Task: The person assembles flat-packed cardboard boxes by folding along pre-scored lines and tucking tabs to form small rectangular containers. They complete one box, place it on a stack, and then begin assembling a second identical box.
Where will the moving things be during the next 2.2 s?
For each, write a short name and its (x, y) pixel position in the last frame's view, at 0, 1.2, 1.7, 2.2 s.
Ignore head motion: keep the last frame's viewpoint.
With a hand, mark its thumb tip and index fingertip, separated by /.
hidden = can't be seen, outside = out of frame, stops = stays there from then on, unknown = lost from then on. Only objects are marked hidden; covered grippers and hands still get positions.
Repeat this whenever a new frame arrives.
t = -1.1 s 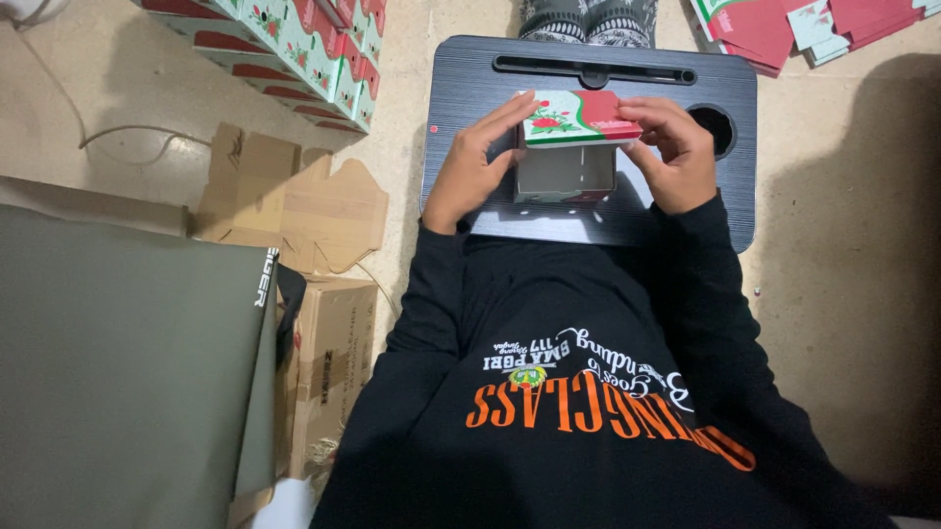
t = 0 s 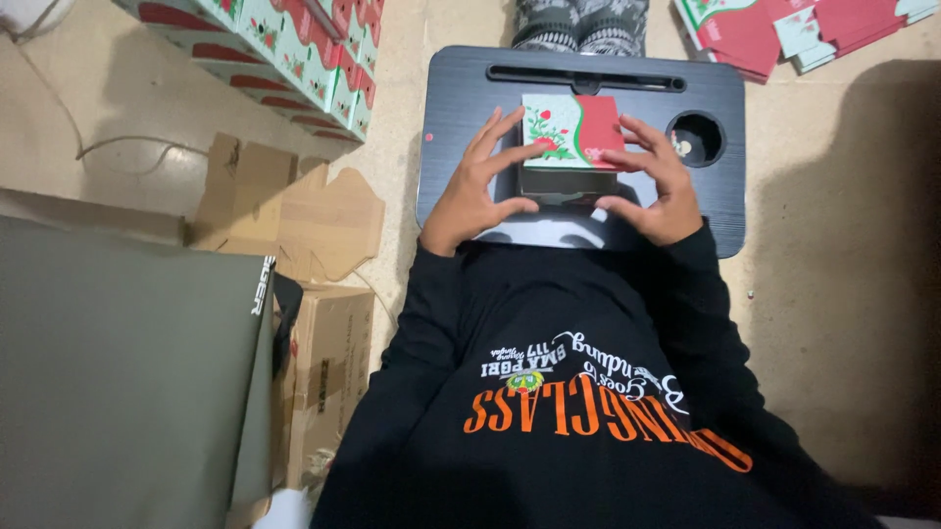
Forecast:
red and white floral cardboard box: (569, 147) (571, 133) stops
left hand: (544, 211)/(546, 150) (540, 178)/(547, 165) (537, 175)/(537, 161) (532, 164)/(534, 156)
right hand: (594, 199)/(606, 147) (596, 181)/(594, 164) (602, 176)/(601, 161) (603, 174)/(604, 157)

